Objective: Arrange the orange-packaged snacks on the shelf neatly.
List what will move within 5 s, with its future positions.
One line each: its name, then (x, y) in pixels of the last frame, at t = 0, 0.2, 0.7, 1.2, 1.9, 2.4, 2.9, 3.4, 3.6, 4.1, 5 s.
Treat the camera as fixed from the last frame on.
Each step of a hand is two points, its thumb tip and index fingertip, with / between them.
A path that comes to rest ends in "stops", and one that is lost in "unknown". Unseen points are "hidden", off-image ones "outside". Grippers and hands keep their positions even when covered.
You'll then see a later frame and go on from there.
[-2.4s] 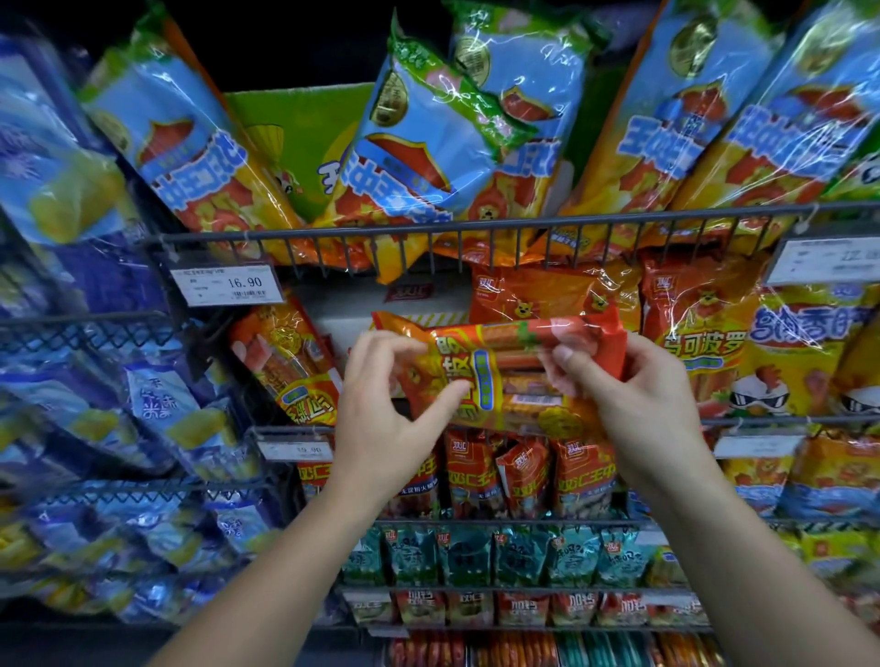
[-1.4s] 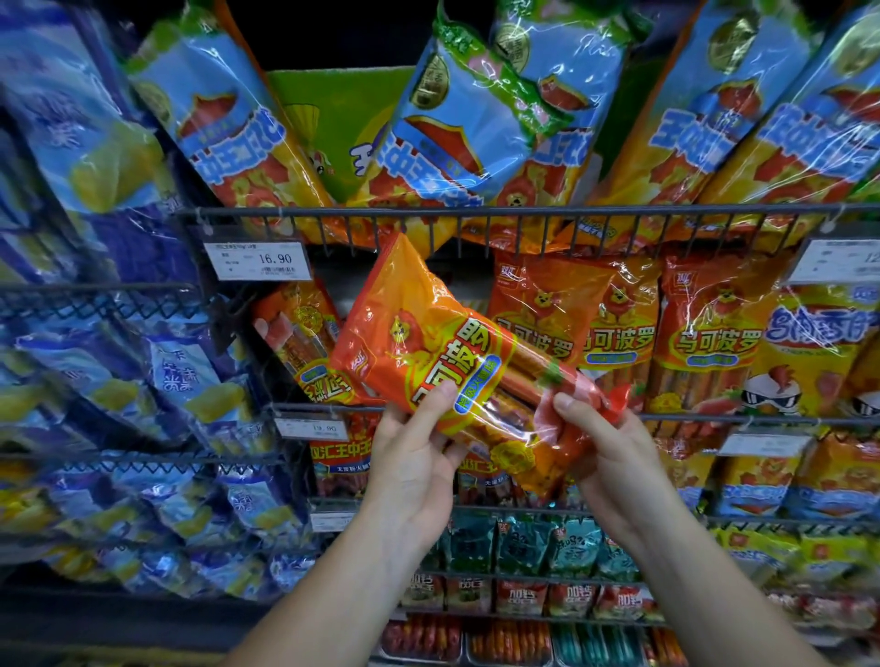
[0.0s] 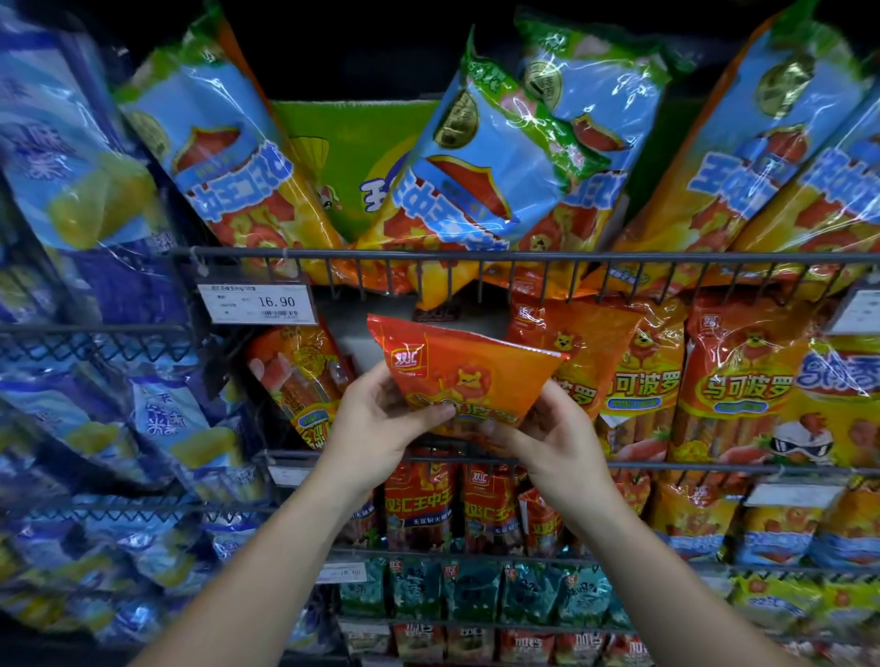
orange sausage snack pack: (461, 385) (456, 390) (463, 380) (463, 372) (460, 363) stops
orange sausage snack pack: (303, 385) (303, 385) (303, 385) (303, 385) (303, 385) (317, 392) (322, 382) (353, 385) (362, 390) (410, 389) (429, 439)
left hand: (453, 409)/(439, 369) (447, 411)/(434, 376) (445, 375)/(439, 367) (447, 369)/(440, 376) (330, 409)/(309, 406) (315, 406)/(285, 392) (309, 407)/(288, 384) (323, 405)/(293, 363) (332, 412)/(319, 373) (359, 430)/(351, 383) (404, 447)/(421, 373)
right hand: (484, 424)/(493, 382) (477, 425)/(485, 388) (480, 408)/(500, 424) (483, 405)/(504, 422) (495, 440)/(503, 432) (390, 439)/(403, 402) (321, 400)/(356, 349) (358, 405)/(389, 378) (361, 418)/(393, 390) (393, 427)/(427, 386) (429, 478)/(451, 388)

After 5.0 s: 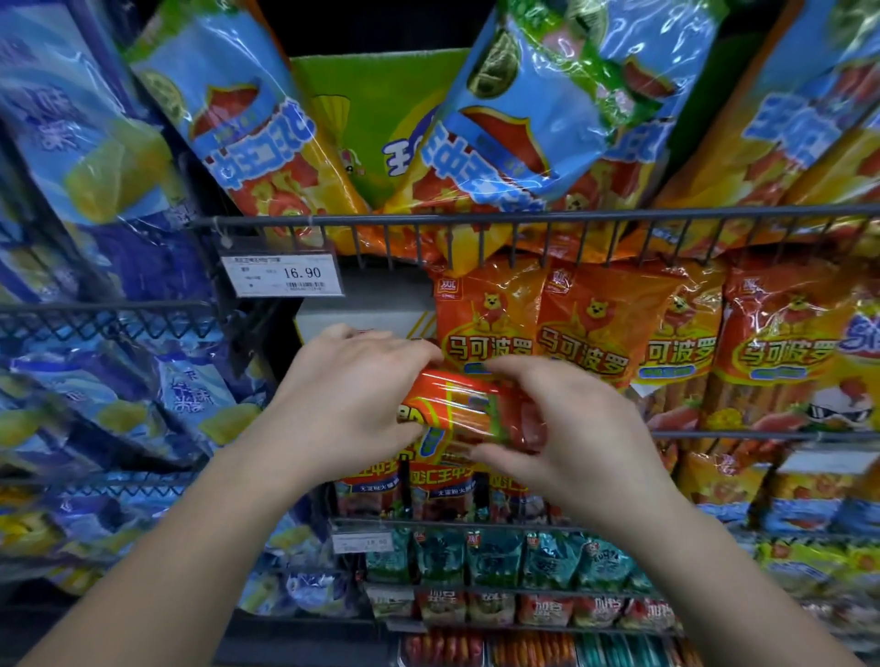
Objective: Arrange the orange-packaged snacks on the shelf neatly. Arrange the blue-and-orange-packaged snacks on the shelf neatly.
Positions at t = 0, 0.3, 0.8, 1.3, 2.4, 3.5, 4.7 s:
orange sausage snack pack: (461, 410) (454, 420) (475, 418) (467, 399) (406, 342) (408, 346) (408, 349)
left hand: (438, 418)/(452, 343) (445, 454)/(464, 359) (419, 400)/(364, 329) (455, 449)/(453, 401) (392, 374)/(389, 337) (395, 371)/(390, 357) (184, 176)/(150, 149)
right hand: (466, 448)/(485, 357) (442, 450)/(460, 380) (496, 442)/(521, 412) (489, 430)/(506, 400) (412, 373)/(434, 337) (422, 380)/(453, 349) (307, 200)/(334, 161)

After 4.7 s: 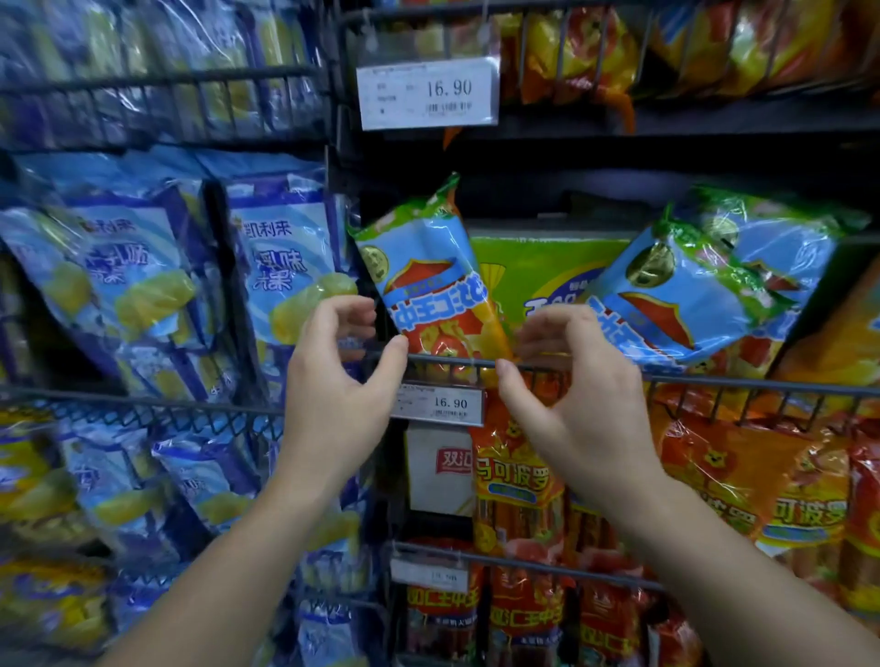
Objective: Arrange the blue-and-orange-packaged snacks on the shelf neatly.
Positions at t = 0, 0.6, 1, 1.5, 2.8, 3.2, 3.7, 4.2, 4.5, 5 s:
blue-and-orange lion snack pack: (433, 292) (425, 283) (428, 282) (448, 241) (469, 232) (436, 237) (455, 265) (469, 206) (475, 183) (459, 219)
left hand: (402, 331)/(379, 309) (415, 288)/(386, 254) (406, 279)/(369, 246) (432, 285)/(401, 229) (426, 224)/(405, 169) (418, 210)/(420, 135) (473, 218)/(452, 40) (440, 193)/(381, 136) (452, 234)/(453, 183) (442, 231)/(439, 178)
right hand: (499, 358)/(522, 328) (440, 307)/(475, 259) (444, 313)/(459, 272) (454, 271)/(477, 231) (588, 174)/(691, 86) (468, 255)/(487, 210) (448, 270)/(464, 244) (500, 209)/(511, 194) (502, 194)/(516, 174) (482, 223)/(499, 197)

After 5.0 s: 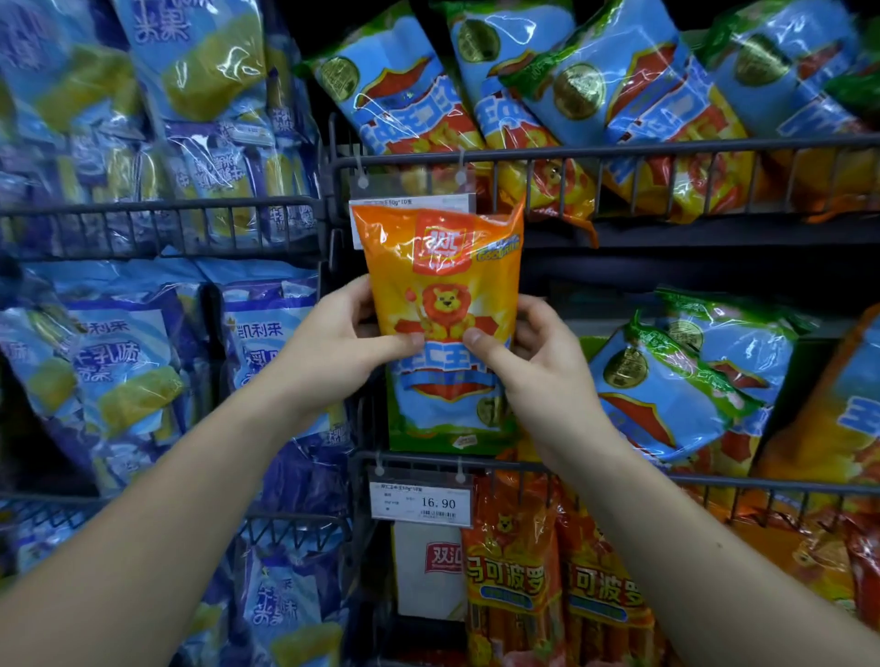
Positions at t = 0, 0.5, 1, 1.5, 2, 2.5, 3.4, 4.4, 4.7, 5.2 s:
blue-and-orange lion snack pack: (443, 330) (425, 373) stops
blue-and-orange lion snack pack: (653, 410) (653, 410) (653, 410) (653, 410) (653, 410) (647, 404) (742, 319) (619, 296) (622, 314) (573, 345)
left hand: (427, 338)/(424, 291) (403, 347)/(412, 345) (404, 337)/(397, 342) (416, 353)/(379, 323) (504, 388)/(485, 358) (570, 433)/(537, 375) (630, 389)/(576, 357) (613, 349)/(581, 309) (598, 357)/(579, 307) (544, 383)/(530, 340)
right hand: (464, 331)/(480, 307) (445, 357)/(452, 357) (450, 368)/(474, 353) (519, 366)/(530, 325) (598, 408)/(631, 282) (604, 408)/(638, 295) (811, 270)/outside (704, 329)/(739, 311) (644, 328)/(649, 284) (592, 362)/(618, 332)

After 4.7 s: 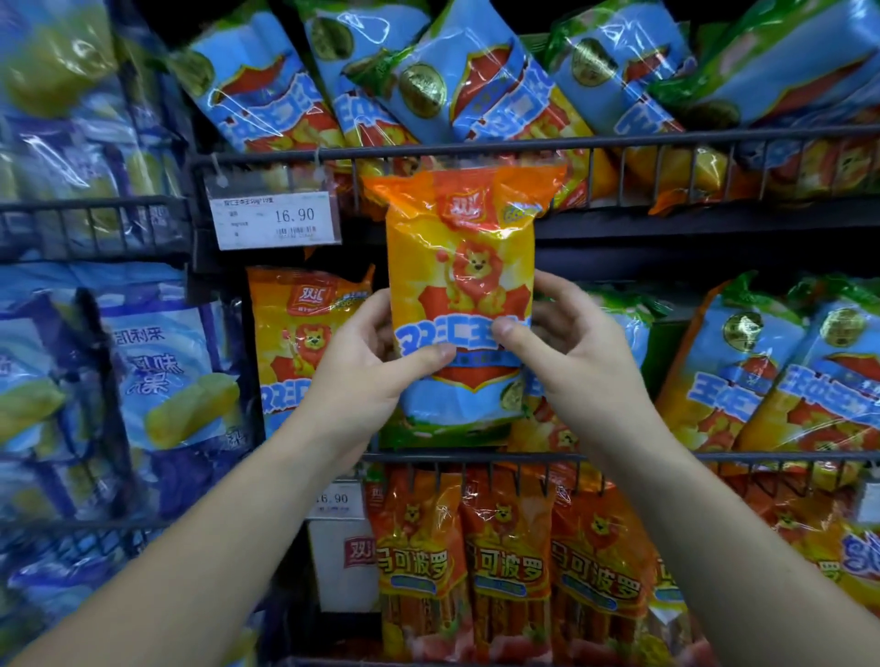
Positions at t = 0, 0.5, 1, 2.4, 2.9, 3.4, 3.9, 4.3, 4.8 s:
blue-and-orange lion snack pack: (461, 305) (446, 337) (441, 366) (418, 364) stops
blue-and-orange lion snack pack: (619, 344) (619, 344) (619, 344) (619, 344) (639, 389) (739, 317) (770, 323) (693, 329) (640, 355)
left hand: (453, 347)/(442, 301) (426, 374)/(416, 334) (414, 352)/(409, 303) (562, 407)/(549, 354) (581, 409)/(555, 341) (612, 388)/(542, 328) (682, 378)/(635, 357) (611, 334)/(569, 321) (565, 329)/(547, 312)
right hand: (496, 318)/(509, 276) (466, 353)/(490, 323) (462, 363)/(476, 350) (583, 360)/(605, 271) (595, 354)/(610, 297) (751, 270)/(785, 264) (848, 299)/(808, 320) (754, 348)/(764, 365) (691, 413)/(709, 397)

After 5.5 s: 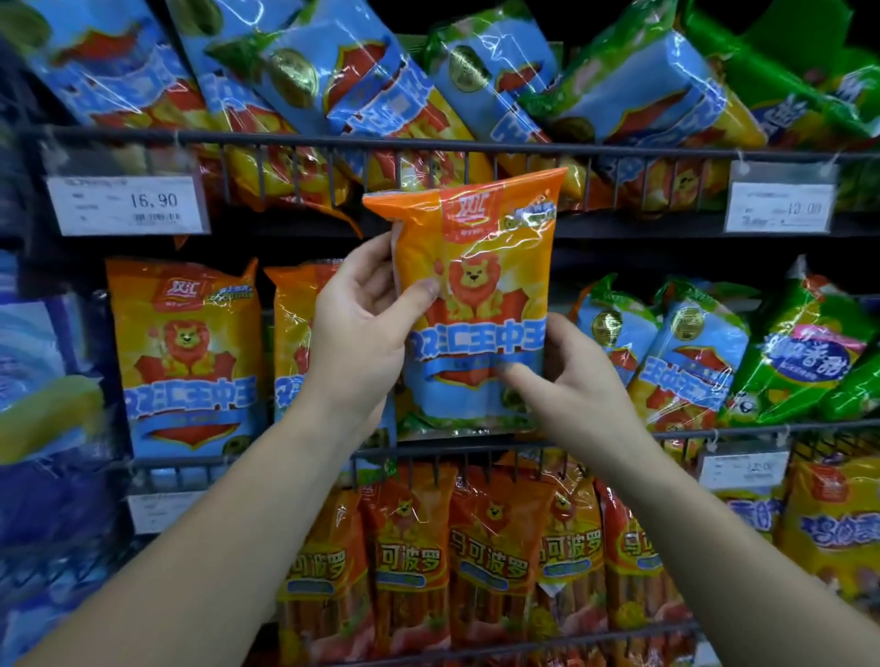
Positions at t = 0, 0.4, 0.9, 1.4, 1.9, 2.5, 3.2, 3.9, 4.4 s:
blue-and-orange lion snack pack: (470, 309) (458, 357) (451, 357) (469, 359) (506, 346) stops
blue-and-orange lion snack pack: (612, 344) (612, 344) (612, 344) (612, 344) (612, 344) (622, 366) (667, 342) (757, 335) (779, 352)
left hand: (431, 277)/(415, 236) (433, 314)/(397, 249) (422, 323)/(379, 255) (442, 373)/(433, 318) (518, 365)/(514, 317) (592, 413)/(555, 348) (602, 376)/(576, 328) (671, 351)/(656, 294) (711, 356)/(684, 248)
right hand: (497, 358)/(498, 332) (472, 363)/(488, 369) (469, 366)/(497, 374) (484, 374)/(518, 385) (607, 325)/(615, 295) (607, 359)/(619, 280) (655, 323)/(684, 272) (723, 347)/(743, 224) (709, 386)/(718, 330)

